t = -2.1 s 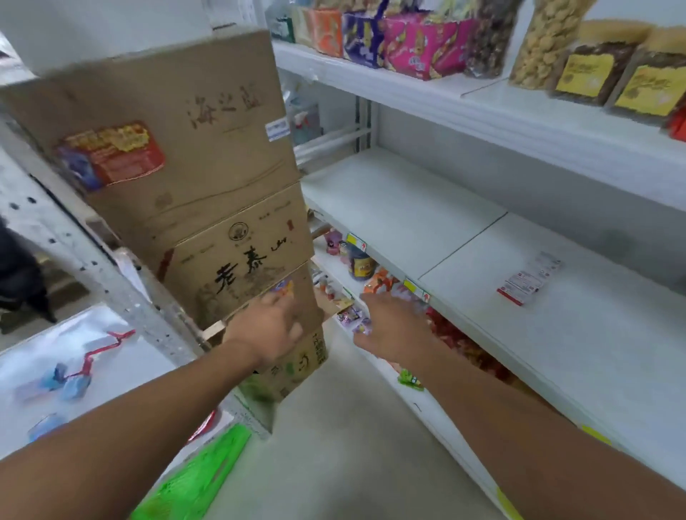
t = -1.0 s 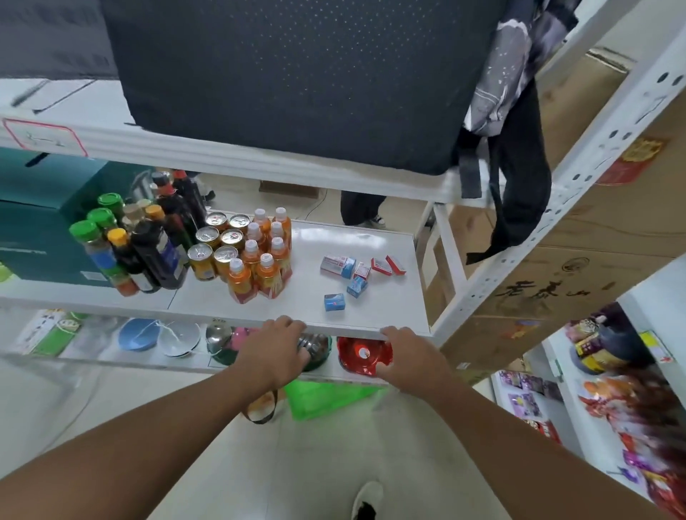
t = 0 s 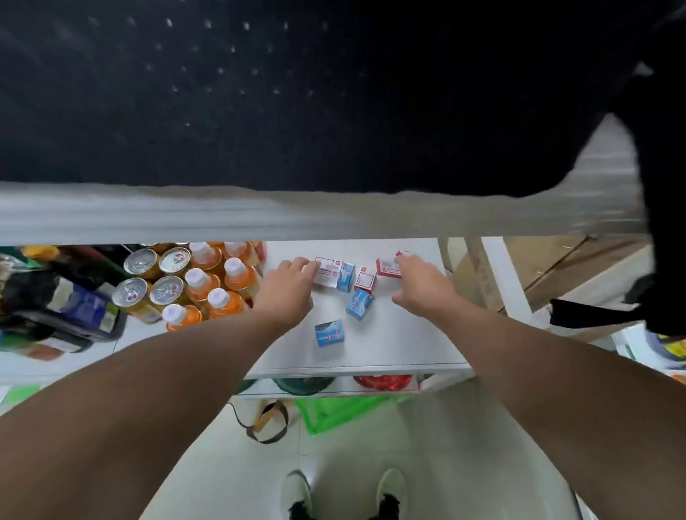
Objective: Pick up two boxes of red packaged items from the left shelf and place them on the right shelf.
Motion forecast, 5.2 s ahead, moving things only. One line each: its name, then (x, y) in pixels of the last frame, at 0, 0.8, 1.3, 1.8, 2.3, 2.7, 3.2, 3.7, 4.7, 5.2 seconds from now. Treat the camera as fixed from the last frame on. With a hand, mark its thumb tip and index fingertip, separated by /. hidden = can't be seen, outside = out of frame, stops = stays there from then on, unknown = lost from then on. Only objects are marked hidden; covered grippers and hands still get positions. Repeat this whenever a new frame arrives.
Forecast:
small red and white box: (326, 278) (317, 302) (322, 301) (394, 374) outside outside outside outside outside outside
small red and white box: (389, 268) (387, 285) (399, 312) (467, 387) outside outside outside outside outside outside
left hand: (307, 297)/(315, 262) (316, 307)/(306, 294) (313, 314)/(309, 288) (381, 397)/(389, 357) outside outside outside outside outside outside
right hand: (398, 293)/(397, 265) (398, 288)/(396, 280) (410, 326)/(405, 297) (472, 432)/(480, 388) outside outside outside outside outside outside

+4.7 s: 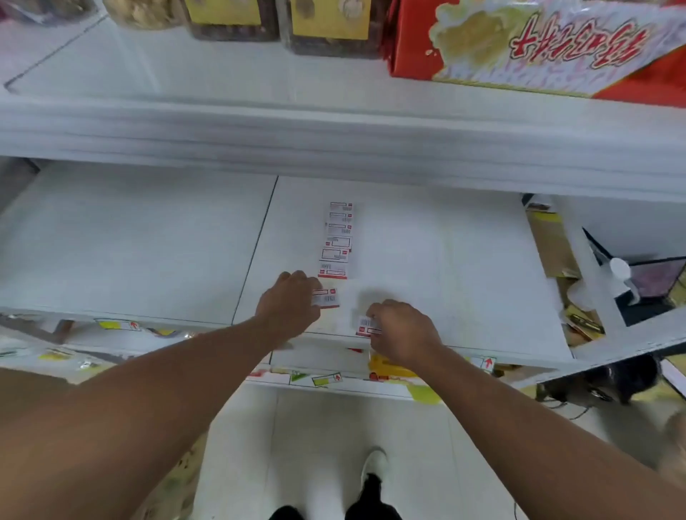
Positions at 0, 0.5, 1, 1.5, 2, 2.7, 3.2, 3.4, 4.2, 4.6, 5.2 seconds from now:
small red and white box: (325, 298) (330, 285) (328, 287) (328, 287) (331, 278) (334, 265) stops
small red and white box: (369, 326) (357, 324) (329, 315) (330, 312) (336, 294) (333, 280) stops
left hand: (315, 307)/(318, 287) (320, 295)/(324, 271) (279, 316)/(287, 300) (308, 305)/(315, 290) (315, 276)/(315, 269) (301, 275)/(297, 264) (255, 311)/(256, 290) (232, 342)/(232, 311) outside outside unknown
right hand: (376, 335)/(369, 317) (361, 330)/(356, 312) (333, 326)/(327, 303) (343, 316)/(335, 298) (344, 278)/(342, 269) (346, 273)/(354, 263) (322, 329)/(336, 307) (297, 347)/(301, 317) outside outside unknown

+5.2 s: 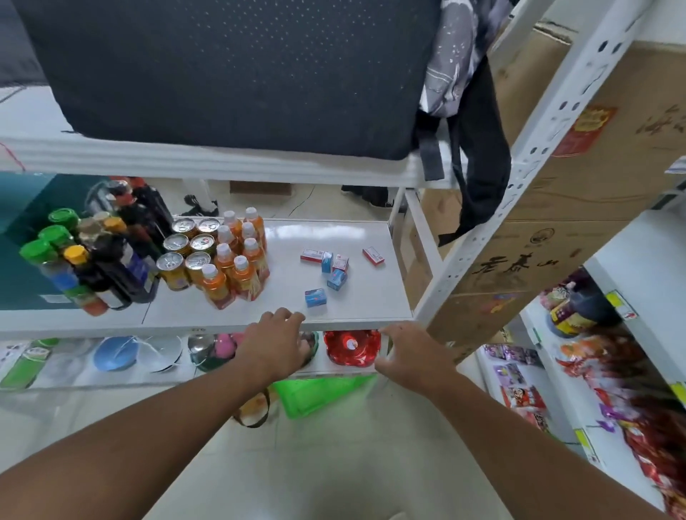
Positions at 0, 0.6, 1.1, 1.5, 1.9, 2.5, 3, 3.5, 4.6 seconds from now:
small red and white box: (312, 255) (312, 255) (312, 255) (317, 256) (309, 251) (324, 262) (352, 307) (447, 359) outside
small red and white box: (373, 256) (373, 256) (373, 256) (369, 252) (370, 259) (376, 268) (406, 323) (512, 411) outside
left hand: (307, 339)/(303, 314) (313, 291)/(309, 273) (308, 264)/(307, 249) (311, 258)/(314, 245) (307, 252)/(300, 248) (324, 265)/(316, 254) (350, 310)/(349, 296) (443, 366)/(442, 352) outside
right hand: (372, 360)/(378, 332) (369, 307)/(367, 291) (368, 280)/(372, 270) (367, 258)/(375, 251) (379, 265)/(377, 260) (383, 270)/(379, 257) (407, 333)/(404, 316) (513, 423)/(516, 397) outside

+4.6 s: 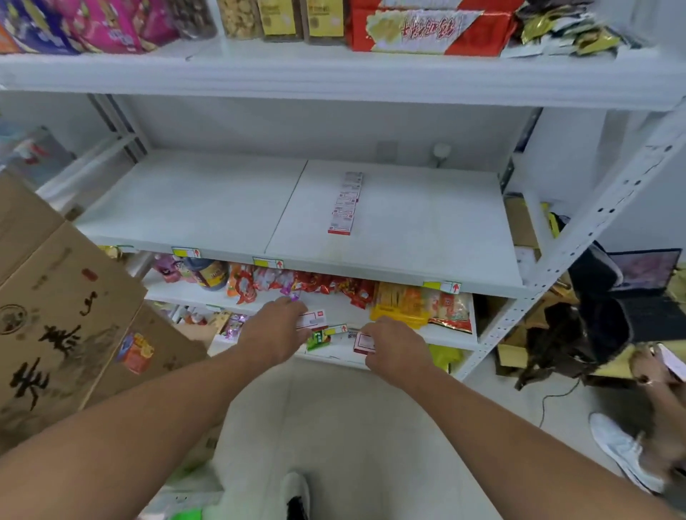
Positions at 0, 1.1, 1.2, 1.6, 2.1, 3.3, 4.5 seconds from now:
small red and white box: (312, 319) (322, 243) (327, 240) (338, 234) (333, 233) (337, 233) (339, 230)
small red and white box: (364, 342) (364, 268) (365, 264) (364, 261) (339, 257) (336, 245) (336, 238)
left hand: (313, 328)/(306, 308) (320, 247)/(321, 236) (325, 243)/(325, 232) (336, 240)/(335, 227) (302, 246)/(307, 240) (327, 243)/(335, 227) (286, 236)/(283, 225)
right hand: (372, 354)/(364, 332) (363, 270)/(360, 262) (366, 266)/(361, 261) (368, 260)/(362, 252) (341, 255)/(334, 242) (348, 223)/(340, 222) (322, 234)/(329, 226)

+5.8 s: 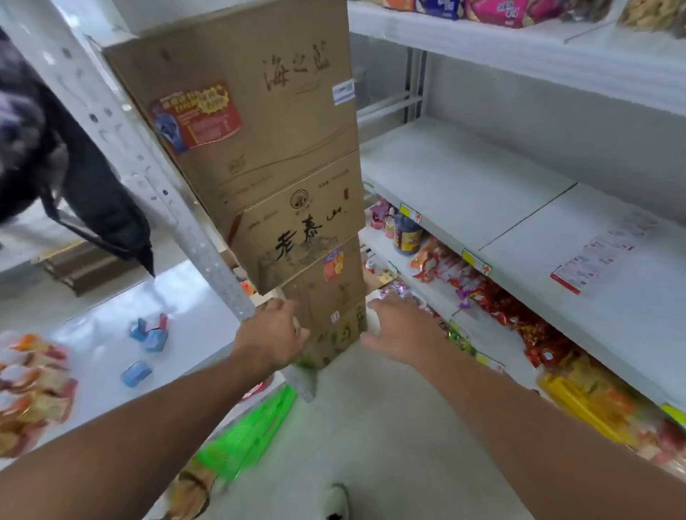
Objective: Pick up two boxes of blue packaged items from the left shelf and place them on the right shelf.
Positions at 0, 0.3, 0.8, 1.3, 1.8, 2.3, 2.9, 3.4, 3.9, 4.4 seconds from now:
small blue box: (136, 373) (136, 373) (136, 373) (136, 373) (136, 373) (134, 374) (84, 363) (125, 374) (269, 371) (455, 420)
small blue box: (155, 340) (155, 340) (155, 340) (155, 340) (155, 340) (158, 347) (132, 340) (187, 380) (329, 403) (517, 475)
left hand: (308, 327)/(297, 309) (229, 382)/(215, 359) (62, 469)/(53, 447) (63, 453)/(56, 420) (121, 392)/(105, 373) (129, 379)/(123, 373) (79, 370)/(70, 358) (114, 387)/(119, 367) (259, 387)/(267, 366) (454, 436)/(456, 408)
right hand: (362, 334)/(369, 307) (281, 383)/(288, 349) (131, 460)/(146, 413) (122, 433)/(135, 397) (164, 354)/(145, 343) (168, 338)/(156, 340) (132, 345)/(123, 332) (179, 391)/(177, 376) (328, 426)/(329, 399) (526, 505)/(519, 471)

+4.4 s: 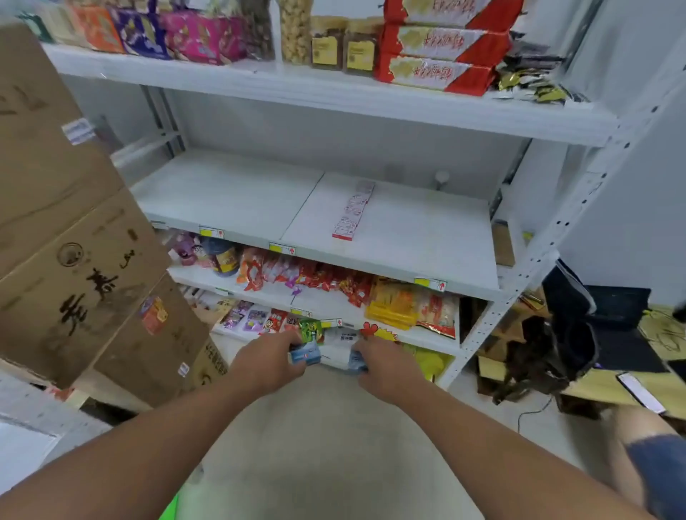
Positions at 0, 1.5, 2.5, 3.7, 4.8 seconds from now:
small blue box: (305, 353) (375, 248) (390, 228) (393, 220) (402, 208)
small blue box: (357, 360) (405, 258) (391, 242) (393, 228) (401, 217)
left hand: (308, 361)/(303, 344) (375, 251)/(373, 242) (366, 232)/(371, 220) (386, 217)/(386, 229) (365, 241)/(359, 234)
right hand: (366, 371)/(356, 356) (407, 267)/(404, 256) (397, 249)/(391, 239) (402, 220)/(390, 226) (392, 243)/(400, 227)

